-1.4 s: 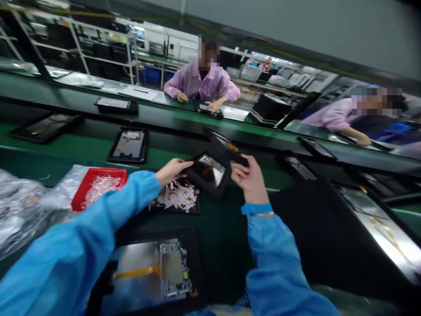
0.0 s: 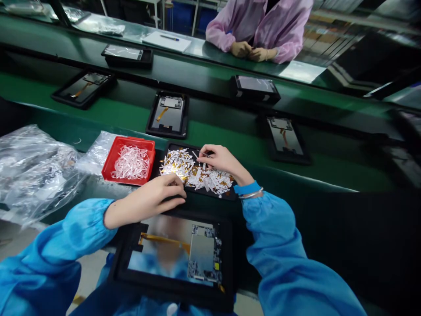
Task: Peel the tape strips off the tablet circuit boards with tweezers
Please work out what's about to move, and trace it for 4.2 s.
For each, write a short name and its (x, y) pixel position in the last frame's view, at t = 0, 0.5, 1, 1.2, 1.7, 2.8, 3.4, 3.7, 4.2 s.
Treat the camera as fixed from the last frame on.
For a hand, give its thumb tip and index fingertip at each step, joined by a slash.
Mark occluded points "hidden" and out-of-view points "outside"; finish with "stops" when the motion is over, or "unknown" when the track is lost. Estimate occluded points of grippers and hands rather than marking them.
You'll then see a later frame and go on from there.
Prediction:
metal tweezers: hidden (216, 171) hidden hidden hidden hidden (249, 226) (255, 216) (242, 211)
white adhesive strip with amber tab: (195, 155) (203, 178) (201, 206) (199, 222) (207, 221) (205, 219) (210, 221) (214, 223) (216, 225)
left hand: (184, 199)/(186, 200) (207, 184)/(204, 184) (204, 208)/(197, 210) (195, 222)/(188, 225) unknown
right hand: (196, 159)/(202, 159) (202, 181)/(205, 178) (203, 208)/(202, 215) (216, 222)/(206, 232) (225, 228)/(212, 223) (216, 224)/(212, 222) (249, 231)/(236, 227) (249, 212)/(248, 222) (225, 217)/(240, 208)

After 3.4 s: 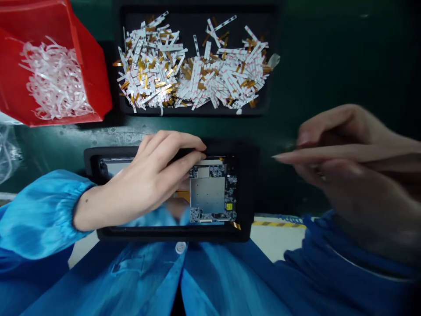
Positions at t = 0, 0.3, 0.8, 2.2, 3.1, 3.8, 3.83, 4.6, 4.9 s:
metal tweezers: (309, 151) (327, 125) (287, 123) (292, 122) (355, 226) (266, 254) (267, 254) (267, 276) (260, 260)
white adhesive strip with amber tab: (212, 158) (220, 159) (223, 162) (219, 159) hidden hidden hidden hidden hidden
left hand: (188, 176)/(204, 157) (197, 175)/(220, 157) (195, 173)/(219, 160) (195, 181)/(219, 166) (199, 181)/(214, 177) (202, 171)/(217, 167) (204, 167)/(218, 165) (212, 169)/(216, 163) (204, 170)/(213, 162)
right hand: (306, 163)/(268, 158) (310, 120)/(298, 143) (242, 145)/(280, 118) (245, 142)/(289, 123) (316, 223)/(304, 243) (242, 233)/(252, 237) (242, 233)/(251, 238) (245, 239)/(243, 236) (233, 228)/(239, 234)

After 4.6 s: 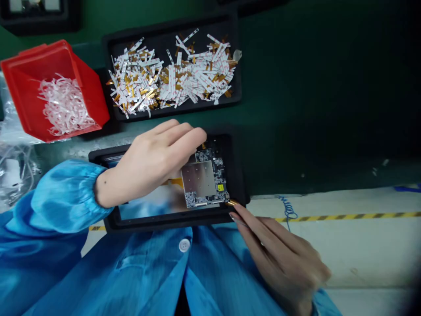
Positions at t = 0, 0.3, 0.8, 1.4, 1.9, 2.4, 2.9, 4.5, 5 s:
metal tweezers: (262, 243) (254, 230) (239, 232) (235, 235) (225, 231) (221, 222) (223, 222) (261, 195) (365, 31)
open tablet in black foam tray: (170, 183) (170, 183) (170, 183) (170, 183) (170, 183) (170, 183) (170, 183) (170, 183) (206, 108)
left hand: (193, 150)/(197, 145) (187, 153)/(195, 145) (218, 194)/(218, 197) (193, 188)/(189, 188) (199, 198)/(202, 196) (200, 196)/(210, 195) (193, 197)/(210, 201) unknown
right hand: (240, 215)/(235, 211) (228, 207)/(231, 209) (229, 215)/(225, 212) (235, 219)/(225, 212) (227, 218)/(219, 216) (223, 212)/(220, 211) (224, 211)/(221, 210) (240, 211)/(259, 196) (368, 13)/(376, 4)

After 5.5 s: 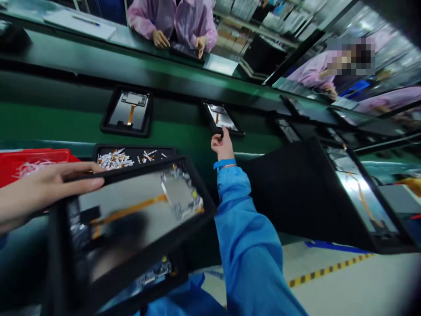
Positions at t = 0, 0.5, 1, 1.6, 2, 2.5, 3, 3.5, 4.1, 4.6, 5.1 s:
metal tweezers: hidden hidden hidden hidden (139, 159) (163, 211) (178, 213) (175, 215) (185, 203) (179, 200) (181, 199)
open tablet in black foam tray: (180, 160) (206, 119) (209, 133) (209, 133) (209, 133) (209, 133) (209, 133) hidden hidden hidden hidden
open tablet in black foam tray: (222, 117) (236, 105) (121, 252) (125, 265) stops
white adhesive strip with amber tab: hidden hidden hidden (135, 156) (131, 173) (146, 212) (157, 221) (155, 222) (159, 222) stops
right hand: (218, 123)/(212, 125) (230, 126)/(236, 145) unknown

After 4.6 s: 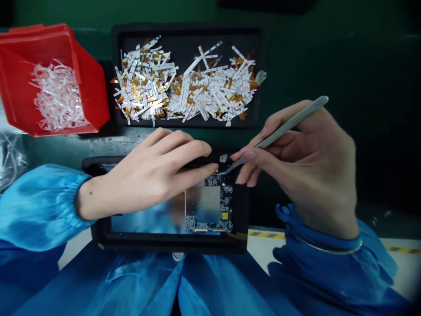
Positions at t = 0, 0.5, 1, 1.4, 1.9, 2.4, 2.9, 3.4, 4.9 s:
metal tweezers: (275, 135) (278, 134) (279, 134) (285, 133) (295, 137) (281, 247) (263, 263) (238, 279) (226, 266)
left hand: (197, 177)/(213, 165) (215, 178)/(209, 163) (191, 201)/(202, 185) (197, 199)/(212, 175) (198, 194)/(213, 178) (188, 190)/(210, 186) (216, 234)/(221, 219) (208, 223)/(205, 226) (193, 217)/(191, 214)
right hand: (233, 153)/(268, 137) (239, 150)/(274, 134) (239, 151)/(271, 136) (236, 158)/(273, 139) (250, 152)/(279, 145) (251, 235)/(255, 235) (237, 243)/(242, 252) (226, 244)/(218, 245) (226, 247)/(217, 247)

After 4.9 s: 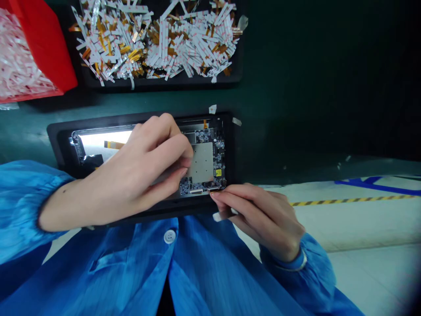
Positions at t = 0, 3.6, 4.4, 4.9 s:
metal tweezers: (224, 216) hidden hidden outside
right hand: (221, 201)/(214, 201) (196, 7)/(202, 18) outside outside

